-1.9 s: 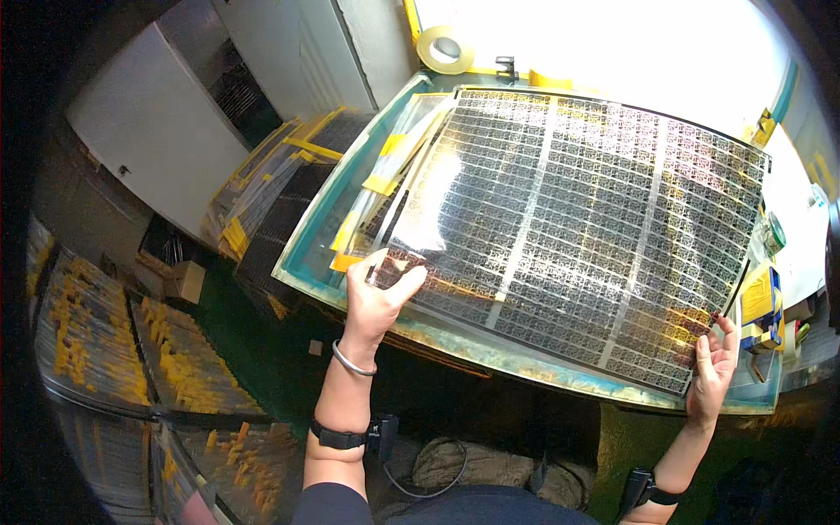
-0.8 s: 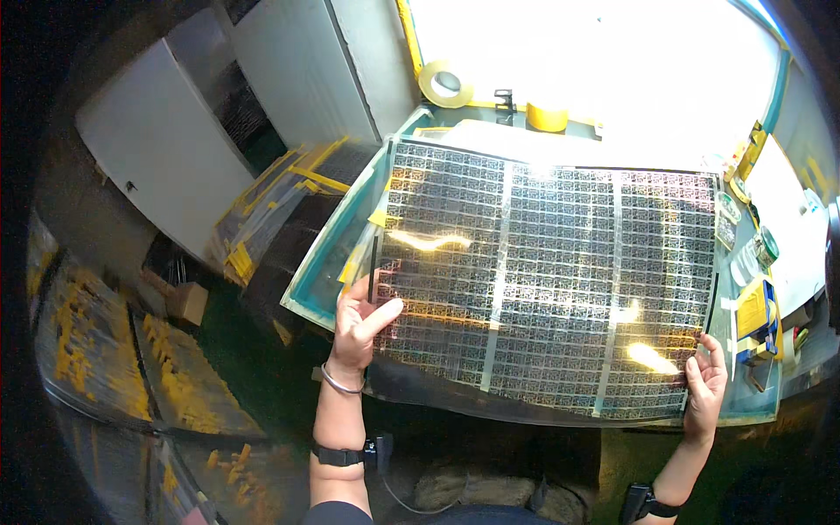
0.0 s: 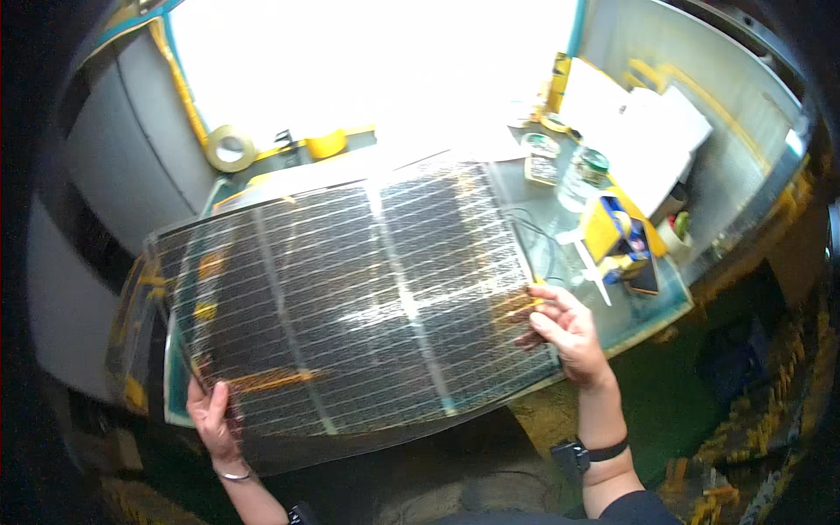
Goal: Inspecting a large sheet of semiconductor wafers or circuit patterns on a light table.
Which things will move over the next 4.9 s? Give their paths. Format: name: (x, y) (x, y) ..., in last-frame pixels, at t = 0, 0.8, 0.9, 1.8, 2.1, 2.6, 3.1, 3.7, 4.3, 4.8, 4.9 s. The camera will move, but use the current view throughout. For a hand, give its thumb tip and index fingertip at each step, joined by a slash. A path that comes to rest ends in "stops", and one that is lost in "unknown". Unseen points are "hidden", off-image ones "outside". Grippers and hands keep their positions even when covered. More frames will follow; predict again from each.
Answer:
black circuit-pattern film sheet: (348, 304) (354, 298) (354, 295) (356, 292) (356, 295) (361, 298) (354, 305) (363, 313) (355, 354) (373, 374) (374, 374)
left hand: (221, 381)/(210, 352) (214, 383)/(192, 351) (212, 382)/(190, 353) (214, 384)/(199, 354) (214, 382)/(199, 353) (221, 379)/(214, 356) (219, 374)/(209, 349) (228, 371)/(208, 343) (360, 428)/(322, 366) (393, 461)/(368, 413) (393, 456)/(369, 411)
right hand: (535, 317)/(528, 287) (536, 322)/(531, 292) (536, 321)/(532, 291) (534, 323)/(531, 292) (534, 324)/(532, 292) (539, 320)/(536, 291) (543, 321)/(541, 289) (543, 321)/(541, 290) (573, 319)/(575, 310) (590, 286)/(591, 261) (593, 281)/(594, 257)

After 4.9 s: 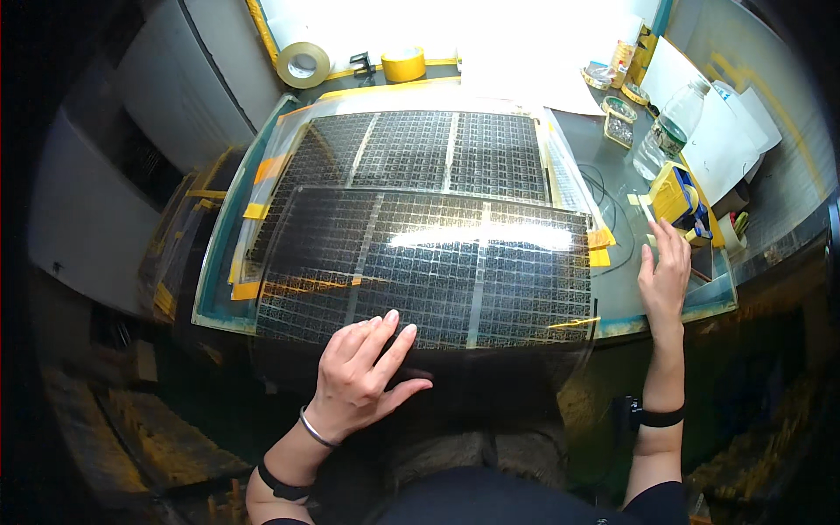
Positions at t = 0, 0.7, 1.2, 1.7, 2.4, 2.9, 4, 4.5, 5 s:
black circuit-pattern film sheet: (423, 293) (440, 295) (453, 300) stops
white pen-shaped craft knife: (648, 215) (635, 209) (595, 299) (543, 299) (540, 298) (540, 299) (542, 298) (542, 307) (540, 309)
left hand: (425, 385)/(411, 330) (454, 380)/(435, 350) (477, 373)/(458, 344) (474, 381)/(458, 345) (458, 376)/(445, 337) (459, 378)/(446, 335) (459, 377)/(445, 336) (464, 377)/(455, 338) (464, 377)/(455, 338)
right hand: (650, 246)/(654, 221) (637, 225)/(641, 203) (581, 308)/(570, 279) (512, 289)/(488, 295) (490, 309)/(497, 312) (491, 310)/(496, 312) (493, 309)/(499, 314) (489, 316)/(492, 313) (490, 318)/(494, 318)

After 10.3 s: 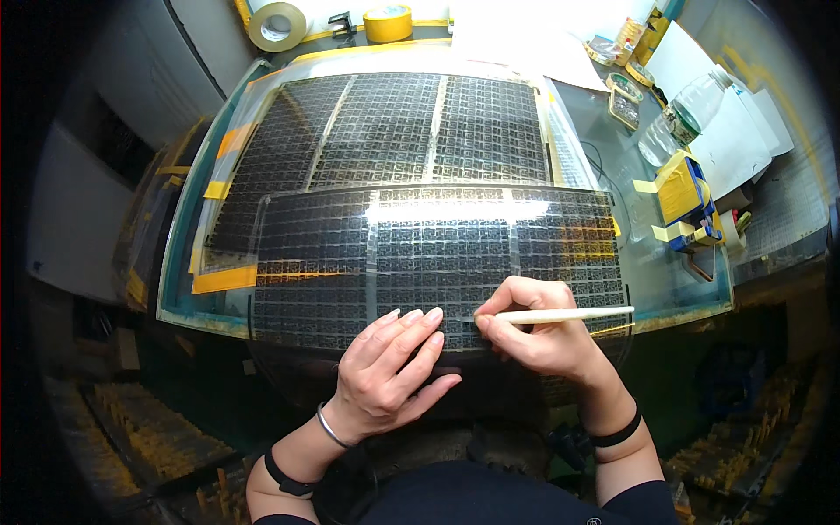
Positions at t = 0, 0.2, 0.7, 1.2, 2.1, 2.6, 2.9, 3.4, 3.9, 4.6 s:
black circuit-pattern film sheet: (442, 290) (441, 290) (441, 290) (443, 290) (441, 289) (444, 284) (441, 281) (435, 270) (437, 261) (461, 273)
white pen-shaped craft knife: (550, 315) (549, 318) (546, 319) (547, 317) (548, 315) (582, 285) (610, 323) (601, 296) (589, 260) (579, 401)
left hand: (450, 376)/(440, 337) (449, 376)/(439, 337) (450, 377)/(440, 338) (450, 377)/(440, 338) (449, 376)/(439, 337) (453, 364)/(441, 317) (471, 360)/(426, 270) (504, 433)/(524, 360) (234, 362)/(234, 365) (284, 374)/(278, 386)
right hand: (483, 320)/(485, 317) (483, 319)/(485, 315) (482, 320)/(483, 316) (481, 317)/(482, 314) (480, 323)/(482, 321) (515, 261)/(510, 255) (589, 268)/(574, 238) (582, 244)/(568, 222) (571, 213)/(566, 193) (556, 384)/(576, 345)

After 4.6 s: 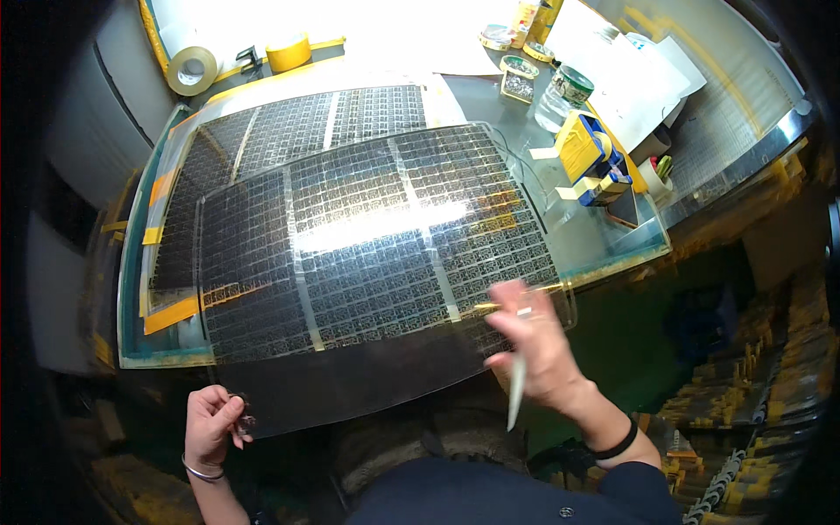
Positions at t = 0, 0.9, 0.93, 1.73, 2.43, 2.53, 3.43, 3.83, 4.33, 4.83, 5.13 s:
black circuit-pattern film sheet: (366, 268) (374, 261) (374, 261) (374, 261) (374, 261) (374, 261) (363, 248) (366, 234) (363, 240) stops
white pen-shaped craft knife: (518, 371) (667, 332) (664, 335) (483, 450) (515, 408) (546, 371) (531, 282) (528, 277) (526, 280) (530, 277) (530, 274)
left hand: (238, 396)/(236, 410) (175, 366)/(163, 357) (175, 364)/(155, 350) (397, 466)/(392, 451) (314, 461)/(298, 458) (260, 449)/(247, 448) (184, 401)/(177, 388) (315, 368)/(267, 306) (313, 405)/(309, 409) (262, 364)/(221, 318) (367, 454)/(359, 436)
right hand: (492, 360)/(500, 317) (645, 302)/(632, 322) (649, 303)/(633, 323) (411, 465)/(412, 456) (452, 425)/(458, 415) (495, 379)/(497, 375) (497, 264)/(498, 244) (497, 256)/(498, 237) (492, 258)/(494, 240) (500, 256)/(499, 239) (498, 255)/(500, 239)

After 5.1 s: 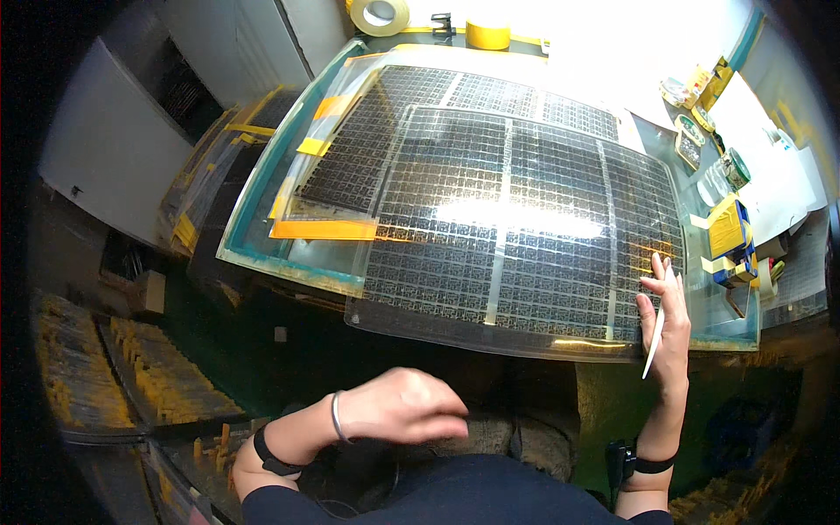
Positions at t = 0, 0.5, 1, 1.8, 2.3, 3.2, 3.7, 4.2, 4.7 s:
black circuit-pattern film sheet: (549, 234) (546, 237) (514, 277) (491, 260) (511, 267) (511, 266) (503, 265) (500, 263) (441, 267)
white pen-shaped craft knife: (659, 323) (656, 326) (646, 350) (704, 322) (708, 323) stops
left hand: (467, 435)/(461, 415) (348, 345)/(341, 329) (339, 319)/(348, 317) (312, 305)/(324, 289) (303, 304)/(313, 286) (307, 296)/(308, 299) (297, 297)/(299, 299) (294, 297)/(286, 306) (286, 293)/(287, 289)
right hand: (640, 296)/(646, 283) (638, 298)/(645, 285) (620, 329)/(629, 317) (692, 281)/(690, 277) (689, 288)/(686, 290) (688, 295)/(690, 300) (689, 296)/(690, 299) (688, 296)/(689, 298) (680, 299)/(687, 295)

